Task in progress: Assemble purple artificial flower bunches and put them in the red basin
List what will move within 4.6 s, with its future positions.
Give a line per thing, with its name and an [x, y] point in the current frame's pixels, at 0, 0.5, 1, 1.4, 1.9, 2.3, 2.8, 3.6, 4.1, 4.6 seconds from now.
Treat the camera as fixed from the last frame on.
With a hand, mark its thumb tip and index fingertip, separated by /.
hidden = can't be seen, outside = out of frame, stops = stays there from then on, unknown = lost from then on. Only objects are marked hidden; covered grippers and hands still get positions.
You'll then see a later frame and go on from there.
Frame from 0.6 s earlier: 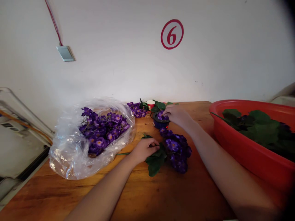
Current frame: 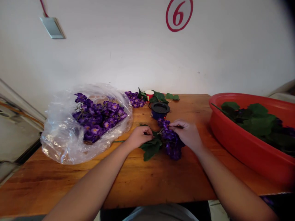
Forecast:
right hand: [169, 125]/[168, 126] [169, 126]/[169, 126] [166, 127]/[166, 128] [169, 126]/[169, 126] [167, 127]/[167, 128] [169, 126]/[168, 127] [168, 126]/[168, 127] [167, 128]/[167, 129] [161, 137]/[159, 131] [161, 135]/[160, 136]

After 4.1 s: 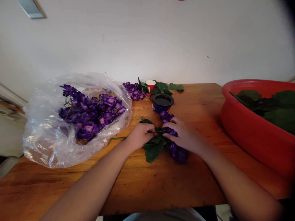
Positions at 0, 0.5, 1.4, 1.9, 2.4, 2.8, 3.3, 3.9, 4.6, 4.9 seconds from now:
purple flower bunch with green leaves and stem: [164, 141] [164, 140] [163, 140] [163, 142] [165, 139] [166, 140] [165, 140] [166, 140] [161, 107] [147, 96]
left hand: [156, 134]/[154, 137] [157, 135]/[153, 137] [158, 135]/[154, 137] [158, 135]/[153, 137] [158, 133]/[154, 136] [157, 134]/[152, 136] [156, 135]/[153, 136] [156, 133]/[151, 135] [145, 116]/[141, 117] [140, 112]/[133, 109]
right hand: [165, 134]/[162, 127] [164, 131]/[163, 133] [162, 130]/[162, 133] [162, 131]/[160, 133] [163, 127]/[163, 130] [164, 128]/[164, 131] [163, 129]/[162, 132] [164, 129]/[163, 131] [220, 110]/[205, 115] [154, 149]/[151, 149]

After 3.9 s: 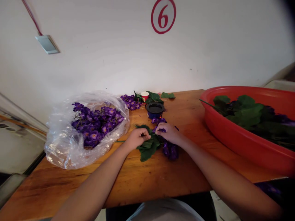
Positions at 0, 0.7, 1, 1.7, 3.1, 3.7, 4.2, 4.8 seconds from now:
purple flower bunch with green leaves and stem: [160, 142] [148, 116] [137, 110] [133, 98] [262, 120] stops
small green leaf sprig: [154, 98] [154, 98] [154, 98] [154, 98] [154, 98] [154, 98] [158, 96] [165, 92]
left hand: [151, 136]/[147, 139] [138, 122]/[136, 123] [133, 120]/[128, 118] [137, 124]/[136, 124] [155, 137]/[154, 141] stops
right hand: [157, 132]/[156, 134] [190, 114]/[182, 118] [146, 148]/[145, 149] [150, 132]/[151, 138] unknown

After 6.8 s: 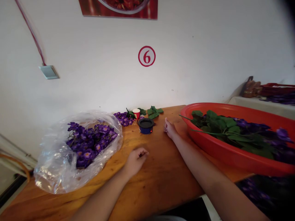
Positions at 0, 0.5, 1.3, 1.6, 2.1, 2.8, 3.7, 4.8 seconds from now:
left hand: [149, 154]/[148, 158] [148, 154]/[147, 157] [132, 139]/[136, 144] [134, 140]/[137, 145] [137, 141]/[139, 147] [140, 143]/[141, 150] [144, 146]/[139, 155] [127, 136]/[130, 140]
right hand: [166, 118]/[167, 126] [163, 131]/[164, 139] [156, 144]/[153, 138] [155, 158]/[153, 168] [165, 131]/[164, 135] [170, 131]/[172, 143] [166, 129]/[169, 133] [169, 130]/[169, 132]

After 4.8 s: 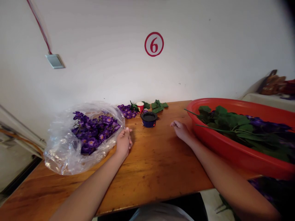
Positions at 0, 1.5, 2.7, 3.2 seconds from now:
left hand: [129, 128]/[132, 131] [131, 129]/[134, 142] stops
right hand: [172, 124]/[172, 127] [183, 116]/[176, 121] [175, 120]/[177, 116] [175, 120]/[174, 119]

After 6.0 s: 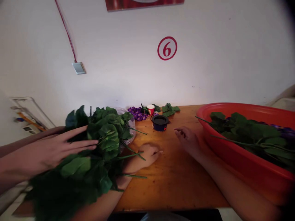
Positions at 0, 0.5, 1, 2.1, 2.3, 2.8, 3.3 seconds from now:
large bundle of green leafy stems: [90, 153] [98, 141] [106, 141] [105, 145] [107, 144] [106, 142] [108, 139]
single green leafy stem: hidden hidden [69, 200] [69, 200] [69, 200] [69, 205] [83, 181]
right hand: [177, 131]/[174, 131] [114, 178]/[107, 153] [133, 165]/[125, 147] [122, 178]/[125, 152] [121, 177]/[125, 153] [121, 173]/[127, 149] [128, 144]/[130, 130]

